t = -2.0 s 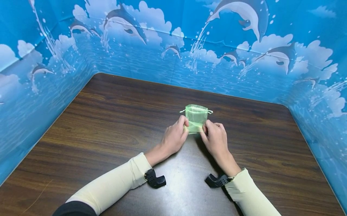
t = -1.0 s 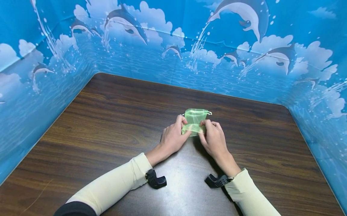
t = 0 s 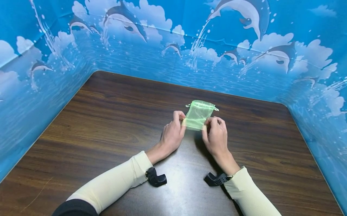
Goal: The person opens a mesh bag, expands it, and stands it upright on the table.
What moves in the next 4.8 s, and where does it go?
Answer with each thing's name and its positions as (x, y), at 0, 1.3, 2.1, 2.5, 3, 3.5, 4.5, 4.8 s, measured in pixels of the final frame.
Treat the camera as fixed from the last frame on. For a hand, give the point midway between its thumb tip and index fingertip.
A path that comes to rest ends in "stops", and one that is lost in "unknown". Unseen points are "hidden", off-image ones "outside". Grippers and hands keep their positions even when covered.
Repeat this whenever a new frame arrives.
left hand: (181, 118) (183, 123) (186, 122) (184, 123) (179, 126) (181, 126) (178, 121) (179, 124)
right hand: (203, 123) (202, 121) (206, 119) (200, 123) (198, 123) (197, 123) (196, 125) (197, 127)

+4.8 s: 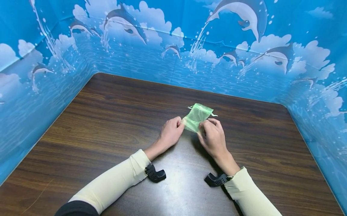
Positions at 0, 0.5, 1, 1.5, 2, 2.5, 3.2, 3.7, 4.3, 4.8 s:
left hand: (179, 125) (184, 122) (181, 121) (179, 125) (181, 123) (181, 127) (184, 130) (186, 135) (182, 127) (180, 125)
right hand: (197, 128) (197, 128) (197, 127) (196, 127) (200, 126) (206, 125) (204, 124) (202, 123) (206, 126) (202, 127)

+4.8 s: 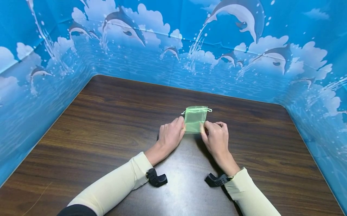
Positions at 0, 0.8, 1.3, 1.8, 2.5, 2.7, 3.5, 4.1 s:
green mesh drawstring bag: (195, 119) (195, 118) (198, 117) (198, 116) (200, 114) (201, 113) (192, 118) (191, 121)
left hand: (179, 126) (179, 121) (184, 125) (185, 129) (188, 126) (187, 124) (181, 117) (179, 116)

